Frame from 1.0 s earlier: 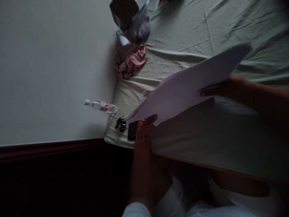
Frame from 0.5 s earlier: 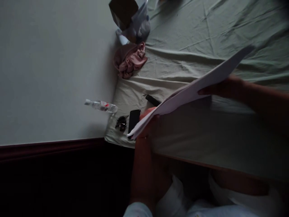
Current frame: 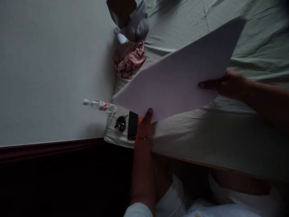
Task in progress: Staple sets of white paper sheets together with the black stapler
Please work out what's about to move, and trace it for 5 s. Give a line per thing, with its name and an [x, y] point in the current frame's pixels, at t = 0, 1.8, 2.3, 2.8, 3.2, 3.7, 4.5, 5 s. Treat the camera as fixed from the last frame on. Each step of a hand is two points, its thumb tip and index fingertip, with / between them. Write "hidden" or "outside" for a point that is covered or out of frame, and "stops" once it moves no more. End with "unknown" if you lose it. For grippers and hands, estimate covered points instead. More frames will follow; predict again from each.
stack of white paper sheets: [181, 81] [185, 85] [197, 113] [211, 118] [216, 122] [212, 117] [213, 118] [217, 122]
left hand: [150, 108]/[150, 107] [156, 112]/[152, 109] [168, 119]/[168, 118] [168, 121]/[166, 123] [164, 118]/[163, 117] [164, 112]/[162, 115] [162, 110]/[160, 112] [152, 109]/[150, 102]

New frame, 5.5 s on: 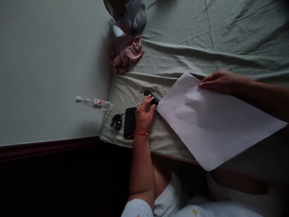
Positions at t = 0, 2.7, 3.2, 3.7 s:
stack of white paper sheets: [216, 119] [187, 69] [201, 96] [194, 82]
left hand: [154, 105]/[155, 98] [139, 107]/[145, 115] unknown

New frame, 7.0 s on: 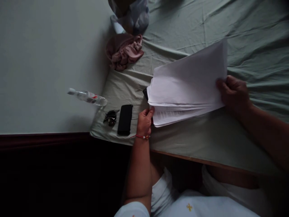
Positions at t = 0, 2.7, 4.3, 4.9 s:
stack of white paper sheets: [187, 86] [187, 100] [193, 92] [197, 88]
left hand: [156, 107]/[154, 109] [161, 113]/[156, 109] unknown

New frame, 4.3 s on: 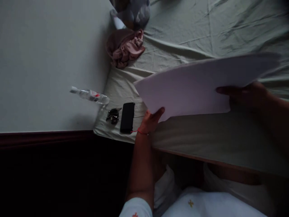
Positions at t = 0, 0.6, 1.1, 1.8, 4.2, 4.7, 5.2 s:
stack of white paper sheets: [196, 89] [201, 84] [203, 99] [205, 119] [210, 128] [206, 123] [200, 118]
right hand: [216, 91]/[221, 82] [225, 85]/[229, 76] [213, 95]/[221, 85] [227, 100]/[222, 98] [208, 110]/[214, 112] [203, 105]/[204, 106] [204, 102]/[202, 105]

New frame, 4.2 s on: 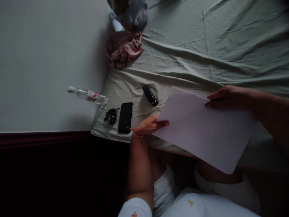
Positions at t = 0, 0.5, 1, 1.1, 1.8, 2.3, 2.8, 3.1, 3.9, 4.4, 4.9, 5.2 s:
stack of white paper sheets: [207, 127] [203, 122] [198, 117] [198, 118] [199, 117] [200, 118] [199, 118] [205, 126] [190, 101] [191, 102] [191, 96] [193, 95]
right hand: [204, 109]/[210, 110] [200, 104]/[201, 105] [201, 102]/[199, 104] [201, 102]/[199, 104] [201, 102]/[200, 104] [201, 102]/[199, 104] [202, 104]/[200, 105] [204, 106]/[202, 107] [204, 95]/[201, 92] [203, 94]/[204, 94] [204, 93]/[207, 93] [205, 92]/[207, 93]

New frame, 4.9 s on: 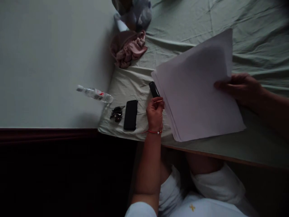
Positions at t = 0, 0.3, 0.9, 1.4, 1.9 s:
left hand: [164, 99]/[161, 100] [168, 100]/[165, 100] [166, 98]/[158, 100] [167, 98]/[168, 100] [167, 98]/[163, 101]

